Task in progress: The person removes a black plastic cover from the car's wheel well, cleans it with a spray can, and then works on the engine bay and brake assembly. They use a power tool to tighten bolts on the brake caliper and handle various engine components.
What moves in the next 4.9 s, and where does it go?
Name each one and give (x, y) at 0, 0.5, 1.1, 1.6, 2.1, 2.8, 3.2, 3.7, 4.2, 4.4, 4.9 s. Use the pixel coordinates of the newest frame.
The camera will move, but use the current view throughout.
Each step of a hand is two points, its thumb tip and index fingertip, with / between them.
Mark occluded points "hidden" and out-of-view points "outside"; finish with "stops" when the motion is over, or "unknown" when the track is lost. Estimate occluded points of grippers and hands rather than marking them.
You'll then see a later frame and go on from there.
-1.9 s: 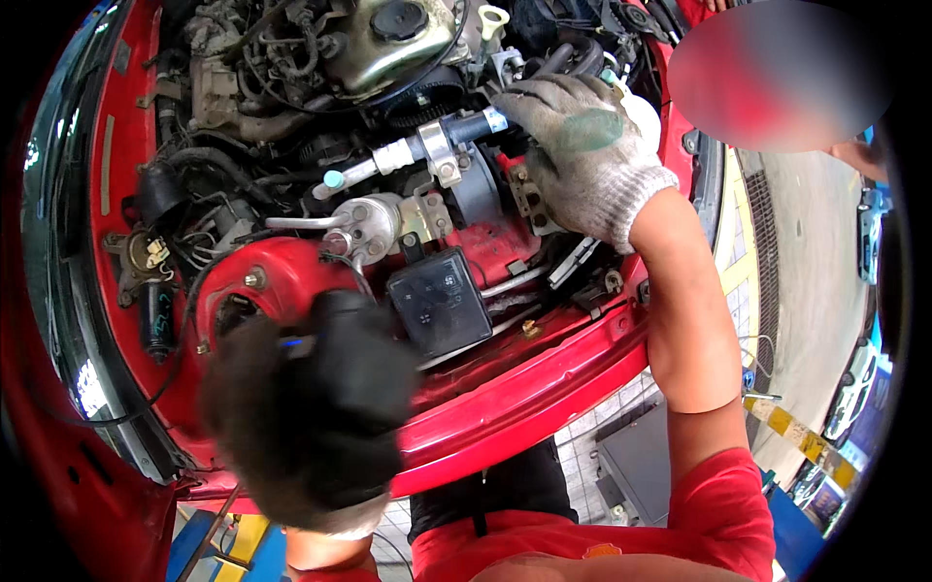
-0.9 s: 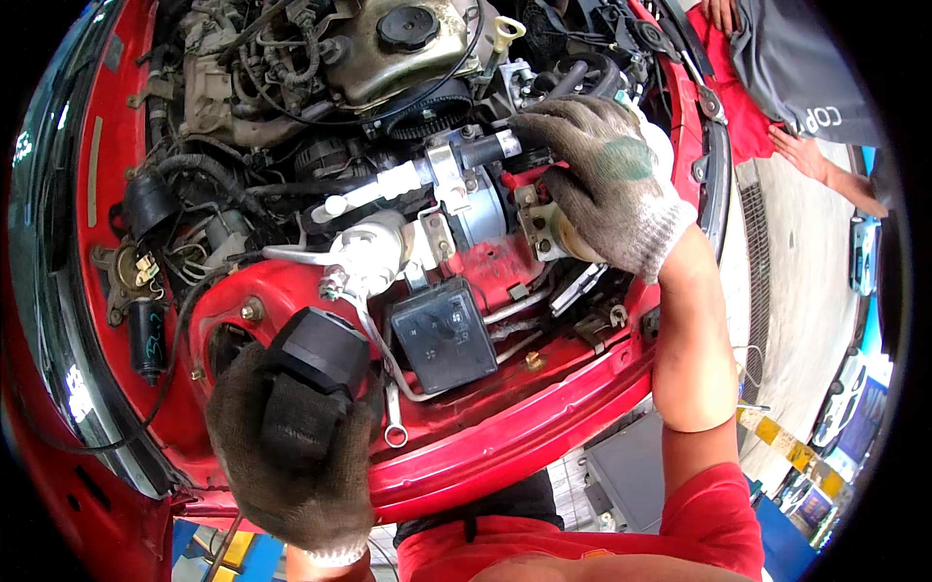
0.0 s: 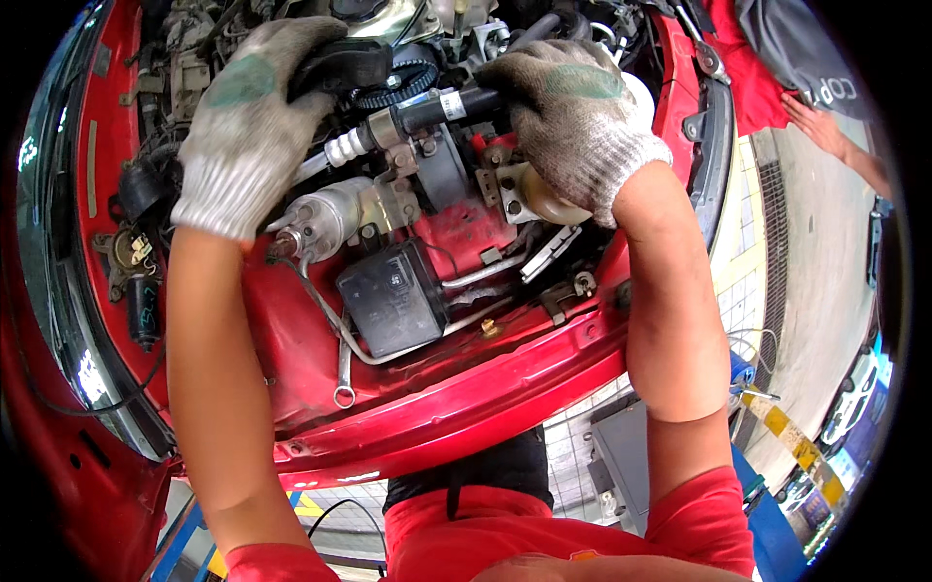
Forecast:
black headlamp with strap: (347, 65) (361, 56) (364, 71) (365, 64) (364, 64) (307, 57) (356, 55) (347, 60) (348, 60) (352, 58) (344, 53)
left hand: (308, 93)/(321, 26) (339, 93)/(326, 33) (336, 98)/(328, 40) (345, 94)/(330, 41) (344, 93)/(326, 45) (304, 88)/(266, 49) (333, 99)/(318, 41) (328, 94)/(304, 43) (329, 93)/(308, 39) (332, 93)/(312, 32) (323, 92)/(304, 31)
right hand: (516, 100)/(498, 70) (531, 110)/(501, 75) (533, 114)/(498, 70) (526, 115)/(501, 72) (517, 111)/(502, 74) (522, 117)/(500, 70) (523, 113)/(501, 66) (526, 112)/(502, 66) (522, 114)/(497, 68) (522, 115)/(498, 66) (513, 111)/(504, 71)

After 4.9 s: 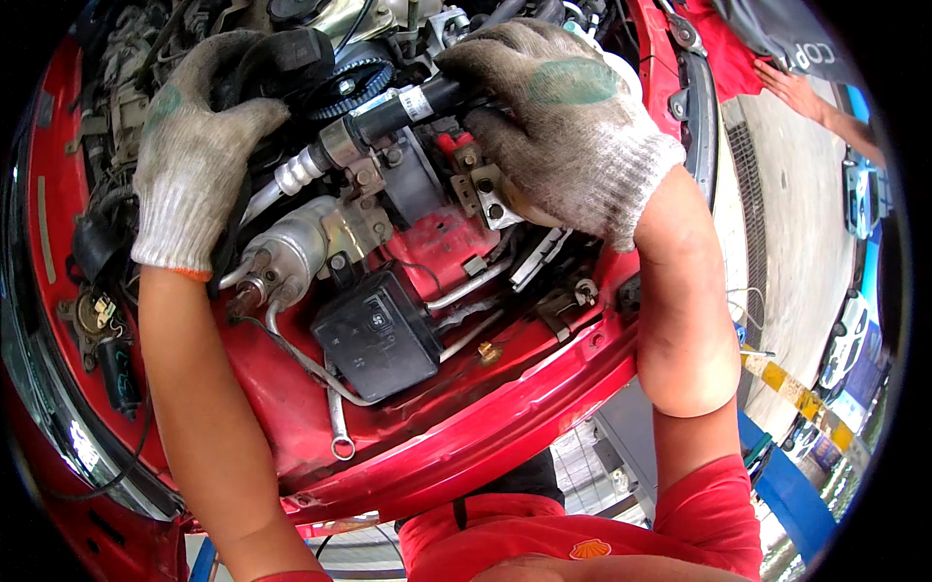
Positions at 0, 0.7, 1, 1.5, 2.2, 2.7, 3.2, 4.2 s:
black headlamp with strap: (287, 63) (294, 67) (292, 63) (297, 62) (293, 66) (297, 77) (282, 85) (279, 91)
left hand: (267, 110)/(240, 43) (270, 113)/(244, 50) (265, 109)/(242, 47) (267, 112)/(254, 46) (251, 110)/(243, 53) (281, 115)/(256, 56) (267, 115)/(247, 75) (265, 124)/(247, 72)
right hand: (488, 107)/(473, 62) (481, 114)/(482, 61) (476, 113)/(483, 62) (474, 112)/(484, 62) (465, 115)/(477, 52) (485, 108)/(470, 54) (475, 123)/(469, 58) (462, 114)/(461, 57)

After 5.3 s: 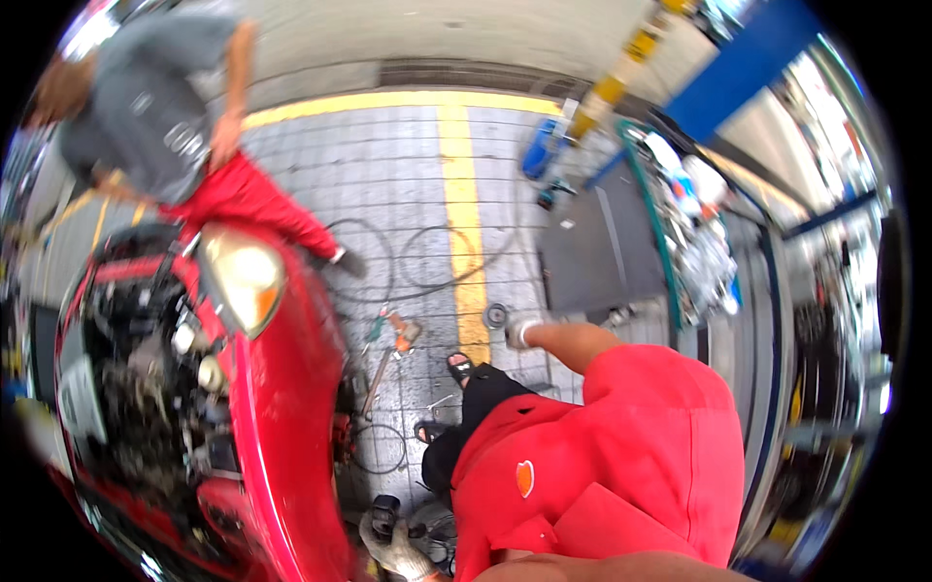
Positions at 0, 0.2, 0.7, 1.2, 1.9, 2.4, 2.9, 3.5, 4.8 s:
black headlamp with strap: (384, 517) (391, 474) (392, 461) (432, 458) (467, 487) (441, 517) (421, 488) (358, 431) (312, 449)
left hand: (403, 526)/(375, 515) (407, 489)/(378, 467) (397, 474)/(384, 452) (444, 471)/(429, 450) (483, 495)/(460, 484) (451, 525)/(433, 517) (440, 488)/(425, 480) (352, 435)/(345, 426) (318, 443)/(305, 453)
right hand: (508, 340)/(510, 336) (566, 325)/(565, 323) (575, 431)/(576, 431) (567, 385)/(567, 383) (590, 385)/(591, 384) (548, 387)/(549, 381) (485, 372)/(488, 371) (418, 365)/(408, 367) (283, 377)/(285, 378)

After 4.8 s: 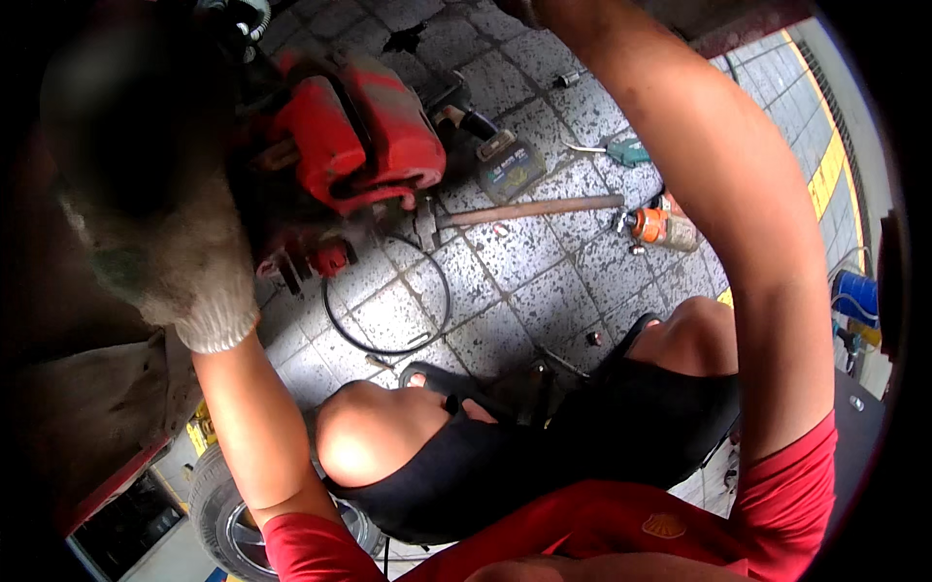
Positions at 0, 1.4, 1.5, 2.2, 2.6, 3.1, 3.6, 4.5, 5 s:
black headlamp with strap: (160, 102) (244, 98) (245, 96) (242, 102) (276, 86) (292, 95) (391, 126) (315, 74) (295, 58)
left hand: (205, 102)/(130, 90) (233, 110)/(191, 83) (233, 109)/(192, 82) (261, 111)/(216, 92) (268, 118)/(225, 103) (275, 159)/(234, 121) (356, 336)/(270, 179) (288, 149)/(275, 82) (286, 142)/(248, 67)

